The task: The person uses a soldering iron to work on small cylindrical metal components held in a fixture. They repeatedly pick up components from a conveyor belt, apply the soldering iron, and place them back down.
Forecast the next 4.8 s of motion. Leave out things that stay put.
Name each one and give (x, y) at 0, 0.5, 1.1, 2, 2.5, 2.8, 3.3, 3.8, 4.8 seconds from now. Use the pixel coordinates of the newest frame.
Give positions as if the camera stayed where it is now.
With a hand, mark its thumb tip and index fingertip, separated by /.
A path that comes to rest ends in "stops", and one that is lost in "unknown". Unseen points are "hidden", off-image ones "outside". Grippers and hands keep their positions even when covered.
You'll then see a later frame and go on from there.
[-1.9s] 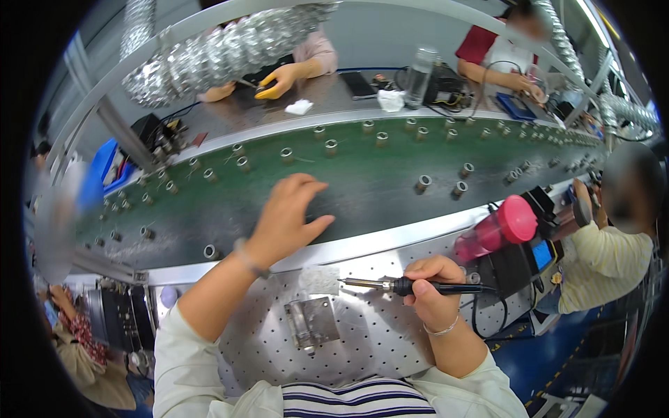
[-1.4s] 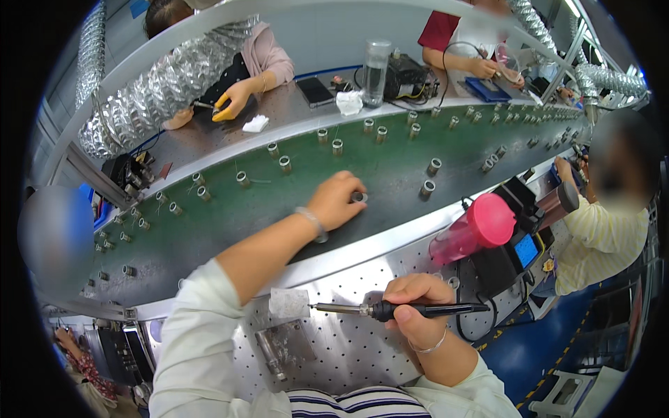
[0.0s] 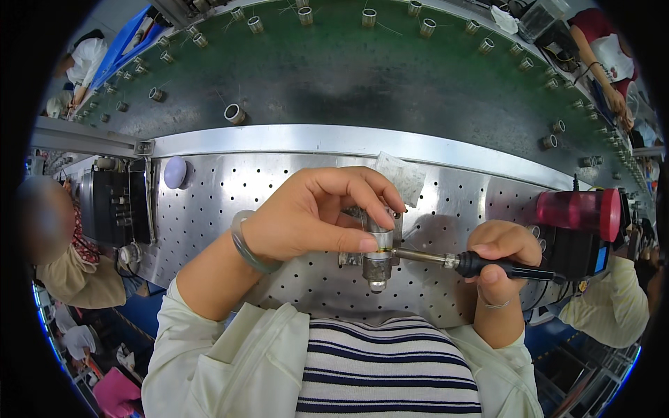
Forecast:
left hand: (371, 251)/(385, 221) (369, 258)/(371, 243) (369, 260)/(370, 245) (377, 248)/(407, 194) (375, 253)/(408, 188) (359, 249)/(393, 193) (369, 252)/(395, 203) (368, 250)/(396, 199) (369, 251)/(398, 197)
right hand: (478, 272)/(483, 252) (473, 275)/(482, 253) (469, 276)/(481, 252) (467, 279)/(479, 253) (482, 274)/(491, 250) (490, 268)/(496, 244) (481, 271)/(490, 247) (474, 274)/(485, 250) (469, 282)/(482, 254)

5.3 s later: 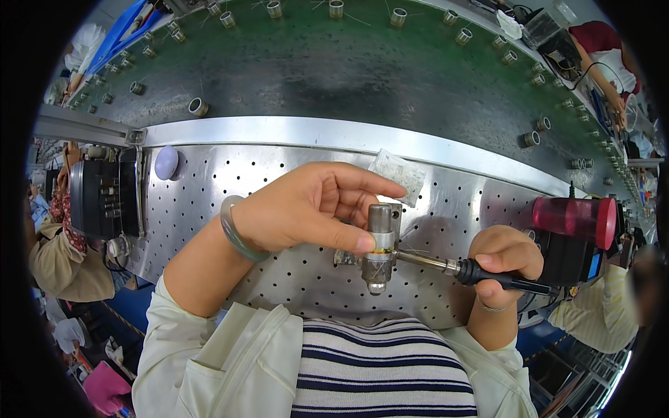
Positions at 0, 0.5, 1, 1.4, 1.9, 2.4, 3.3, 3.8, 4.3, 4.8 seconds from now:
black-handled soldering iron: (471, 272) (468, 271) (467, 269) (468, 269) (496, 253) (491, 229) (561, 233) (553, 246) (553, 241) (532, 242)
small metal cylinder: (380, 245) (380, 245) (377, 244) (376, 244) (373, 228) (165, 66) (161, 69) stops
small metal cylinder: (531, 138) (531, 138) (531, 138) (531, 138) (531, 138) (531, 138) (531, 129) (320, 91) (316, 93) (311, 96)
small metal cylinder: (542, 123) (542, 123) (542, 123) (542, 123) (542, 123) (542, 123) (542, 123) (542, 123) (542, 123) (509, 133)
left hand: (368, 252)/(396, 195) (367, 251)/(395, 194) (367, 252)/(394, 192) (369, 251)/(392, 186) (365, 223)/(395, 165) (177, 66)/(168, 58) (503, 137)/(519, 123) (327, 112)/(323, 83) (516, 119)/(528, 107) (414, 128)/(427, 109)
right hand: (468, 287)/(482, 260) (465, 288)/(479, 261) (466, 284)/(479, 256) (468, 282)/(481, 254) (516, 261)/(510, 240) (512, 229)/(505, 221) (570, 243)/(569, 236) (572, 257)/(560, 241) (555, 247)/(561, 239) (534, 246)/(542, 236)

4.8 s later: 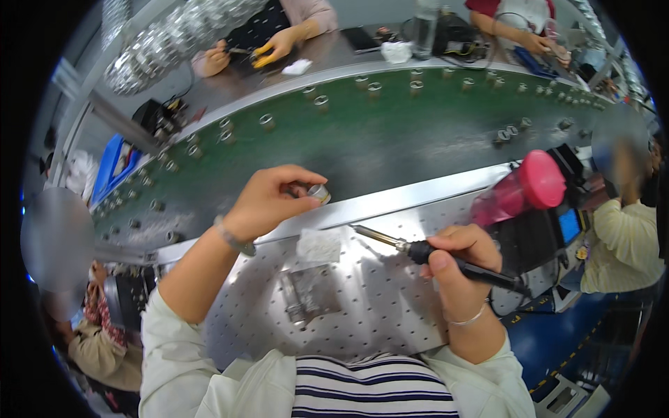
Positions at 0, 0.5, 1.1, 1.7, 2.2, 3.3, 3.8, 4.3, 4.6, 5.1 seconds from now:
black-handled soldering iron: (424, 253) (387, 259) (375, 292) (371, 296) (374, 297) (373, 296) (385, 284) (377, 288) (377, 292) (375, 295)
small metal cylinder: (319, 194) (279, 262) (282, 295) (285, 294) (286, 293) (290, 294) (289, 294) (297, 296) stops
left hand: (315, 206)/(323, 186) (283, 262)/(302, 246) (287, 301)/(297, 260) (294, 305)/(291, 289) (294, 308)/(289, 297) (296, 296)/(314, 258) (286, 299)/(310, 246) (297, 301)/(316, 251) stops
right hand: (428, 256)/(435, 243) (396, 253)/(398, 249) (381, 298)/(386, 278) (376, 303)/(379, 282) (378, 308)/(379, 283) (377, 308)/(377, 283) (391, 292)/(395, 269) (379, 297)/(385, 277) (382, 302)/(384, 278) (379, 308)/(380, 282)

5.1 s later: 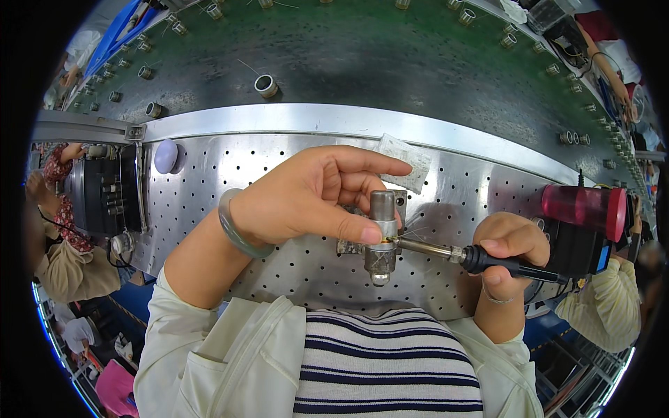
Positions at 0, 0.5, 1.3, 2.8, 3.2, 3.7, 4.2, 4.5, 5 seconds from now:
black-handled soldering iron: (477, 259) (483, 258) (483, 258) (487, 209) (507, 233) (495, 239) (499, 216) (498, 215) (486, 258)
small metal cylinder: (383, 233) (385, 233) (387, 233) (166, 55) stops
small metal cylinder: (567, 137) (567, 137) (567, 137) (567, 137) (567, 137) (514, 98) (356, 167) (381, 194) (375, 237)
left hand: (378, 245)/(404, 172) (380, 244)/(406, 172) (385, 240)/(407, 171) (265, 38)/(263, 15) (522, 119)/(533, 100) (495, 104)/(494, 90) (339, 165)/(360, 142) (367, 194)/(393, 177) (366, 235)/(400, 187)
right hand: (476, 277)/(490, 245) (483, 276)/(495, 243) (482, 274)/(495, 245) (490, 211)/(495, 208) (493, 215)/(511, 213) (483, 221)/(502, 217) (501, 216)/(507, 212) (510, 215)/(509, 208) (496, 267)/(499, 242)

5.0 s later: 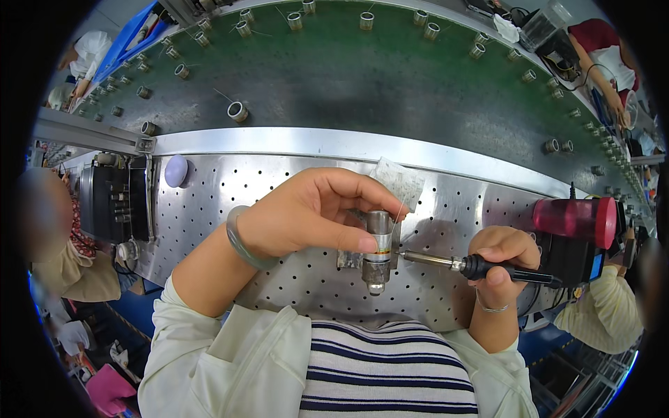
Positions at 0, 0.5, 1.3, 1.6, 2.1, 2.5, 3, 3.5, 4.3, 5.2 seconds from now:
black-handled soldering iron: (478, 268) (467, 269) (466, 269) (467, 269) (484, 264) (480, 265) (472, 264) (468, 266) (474, 267) (490, 254)
small metal cylinder: (378, 247) (382, 245) (381, 245) (379, 246) (380, 247) (380, 248) (381, 248) (381, 246) (381, 246) (384, 225)
left hand: (370, 248)/(399, 206) (369, 256)/(378, 240) (364, 260)/(370, 246) (375, 247)/(407, 198) (375, 256)/(406, 194) (361, 249)/(402, 193) (372, 256)/(398, 191) (374, 253)/(402, 188) (379, 254)/(401, 190) (377, 231)/(407, 170)
right hand: (487, 275)/(490, 253) (472, 280)/(480, 257) (467, 280)/(478, 256) (467, 282)/(478, 257) (491, 273)/(496, 251) (492, 274)/(495, 253) (477, 275)/(487, 252) (472, 281)/(481, 253) (475, 281)/(486, 253) (506, 262)/(504, 243)

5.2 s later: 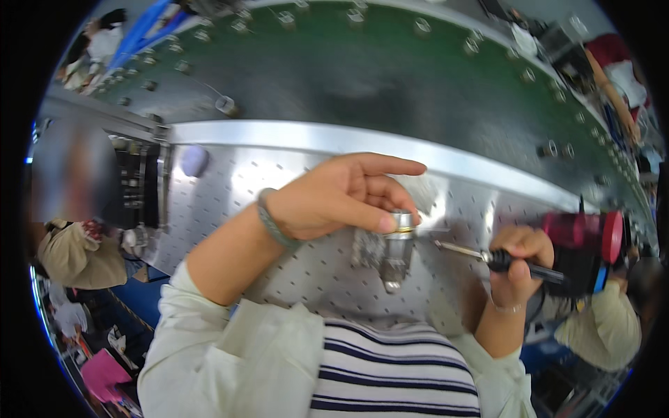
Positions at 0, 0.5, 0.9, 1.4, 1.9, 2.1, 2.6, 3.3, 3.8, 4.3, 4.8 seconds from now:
black-handled soldering iron: (501, 260) (500, 241) (498, 244) (497, 253) (492, 269) (491, 271) (487, 256) (495, 255) (501, 233) (480, 275) (477, 275)
small metal cylinder: (400, 225) (224, 52) (213, 55) stops
small metal cylinder: (549, 149) (549, 149) (549, 149) (549, 149) (462, 122) (355, 107) hidden hidden (341, 104) stops
small metal cylinder: (567, 150) (567, 150) (567, 150) (567, 150) (567, 150) (567, 150) (567, 150) (417, 129) (398, 206) (396, 246) (397, 245)
left hand: (393, 230)/(425, 172) (233, 56)/(224, 46) (297, 72)/(294, 44) (511, 136)/(532, 117) (452, 132)/(459, 117) (359, 120)/(361, 92) (543, 145)/(562, 127) (404, 131)/(408, 119) (388, 201)/(407, 190) (387, 246)/(410, 216) (382, 260)/(389, 244)
right hand: (516, 268)/(515, 250) (511, 242)/(508, 233) (510, 244)/(505, 239) (484, 239)/(498, 235) (475, 259)/(494, 254) (472, 258)/(491, 251) (478, 244)/(496, 241) (479, 240)/(493, 236) (512, 231)/(513, 226) (484, 285)/(491, 264) (477, 287)/(490, 264)

